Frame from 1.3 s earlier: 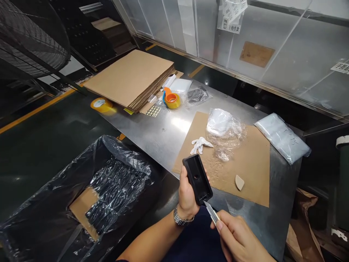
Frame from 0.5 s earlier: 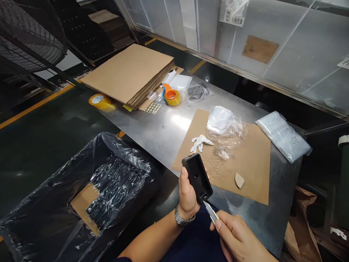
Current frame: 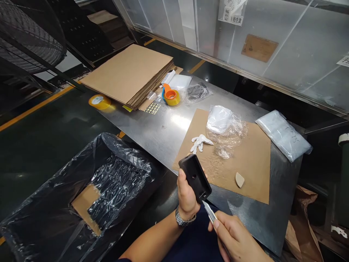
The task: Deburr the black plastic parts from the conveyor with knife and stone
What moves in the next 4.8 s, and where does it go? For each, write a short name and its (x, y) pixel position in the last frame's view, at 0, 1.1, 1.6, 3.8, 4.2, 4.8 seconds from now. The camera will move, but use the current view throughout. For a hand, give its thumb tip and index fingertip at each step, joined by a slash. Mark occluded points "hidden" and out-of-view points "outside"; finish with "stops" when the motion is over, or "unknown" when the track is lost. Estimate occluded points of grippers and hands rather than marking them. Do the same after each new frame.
black plastic housing: (195, 178) (182, 183) (182, 184) hidden (192, 182) (196, 181)
utility knife: (213, 218) (207, 219) (207, 218) (213, 224) (213, 226) (217, 209)
left hand: (181, 168)/(199, 168) (166, 177)/(173, 159) (160, 185)/(169, 164) unknown
right hand: (210, 217)/(209, 234) (221, 226)/(210, 212) (224, 227)/(212, 211) (209, 223)/(215, 248) (209, 223)/(205, 239) (209, 209)/(203, 204)

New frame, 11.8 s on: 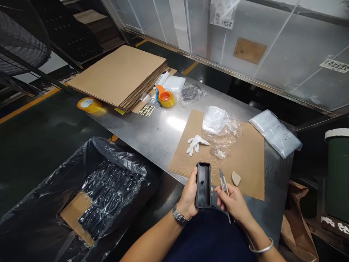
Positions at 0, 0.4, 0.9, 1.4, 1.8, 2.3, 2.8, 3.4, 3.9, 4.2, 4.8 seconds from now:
black plastic housing: (203, 185) (202, 190) (207, 207) (211, 207) (211, 198) (208, 193) (219, 199) (223, 197) (221, 198) (220, 197) (213, 181)
utility knife: (225, 193) (220, 178) (221, 175) stops
left hand: (198, 168)/(210, 180) (202, 174)/(211, 182) (210, 182)/(218, 184) (209, 182)/(221, 200) (207, 180)/(212, 182) (206, 177)/(214, 182) (217, 188)/(221, 178) (217, 213)/(224, 192) (218, 209)/(224, 196) (217, 201)/(222, 194) (204, 183)/(208, 180)
right hand: (216, 187)/(216, 193) (219, 175)/(218, 170) (203, 203)/(200, 194) (220, 173)/(214, 170) (215, 187)/(218, 199) (213, 187)/(209, 181) (226, 177)/(222, 170) (233, 176)/(227, 173) unknown

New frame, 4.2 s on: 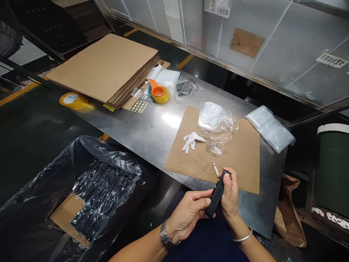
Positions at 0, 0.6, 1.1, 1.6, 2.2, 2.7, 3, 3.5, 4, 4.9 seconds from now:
black plastic housing: (217, 194) (209, 176) (201, 166) (200, 158) stops
small clear plastic bag: hidden hidden hidden hidden hidden hidden hidden (219, 124) (216, 129) (221, 131)
left hand: (214, 200)/(219, 192) (200, 182)/(205, 178) (193, 169)/(196, 166) (186, 163)/(187, 162) (194, 144)/(196, 146) (213, 128)/(213, 126) (212, 123)/(212, 123) (211, 121)/(212, 122) (213, 131)/(213, 130) (214, 135)/(215, 138)
right hand: (226, 175)/(223, 170) (217, 157)/(207, 158) (204, 151)/(203, 151) (210, 130)/(211, 129) (209, 123)/(209, 121) (211, 123)/(212, 121) (215, 121)/(215, 120) (221, 121)/(220, 121) (223, 131)/(222, 132) (216, 142)/(212, 141)

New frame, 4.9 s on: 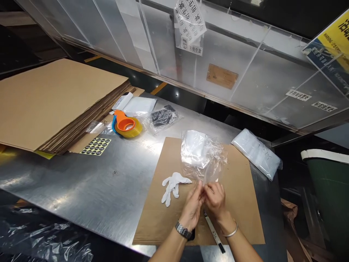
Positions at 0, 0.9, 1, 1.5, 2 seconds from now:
black plastic housing: (192, 234) (192, 234) (192, 234) (192, 234) (195, 247)
small clear plastic bag: (210, 173) (200, 212) (196, 218) (180, 224) (176, 216)
left hand: (202, 182)/(204, 184) (190, 221)/(189, 215) (193, 226)/(192, 226) (172, 232)/(177, 224) (172, 227)/(175, 223)
right hand: (205, 190)/(200, 188) (199, 220)/(203, 223) (193, 230)/(198, 232) (184, 234)/(184, 233) (197, 247)/(194, 247)

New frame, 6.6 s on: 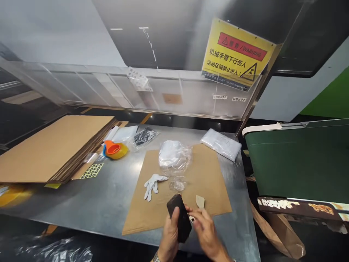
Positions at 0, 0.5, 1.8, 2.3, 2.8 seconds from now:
beige deburring stone: (200, 202) (197, 202) (172, 223) (161, 246) outside
black plastic housing: (179, 218) (156, 233) (140, 247) (141, 254) (146, 242)
left hand: (180, 208)/(187, 205) (166, 242)/(173, 214) (150, 209)/(163, 212) (154, 218)/(168, 208) (152, 215)/(159, 217)
right hand: (190, 223)/(190, 209) (190, 209)/(187, 194) (164, 239)/(156, 219) (156, 251)/(142, 233) outside

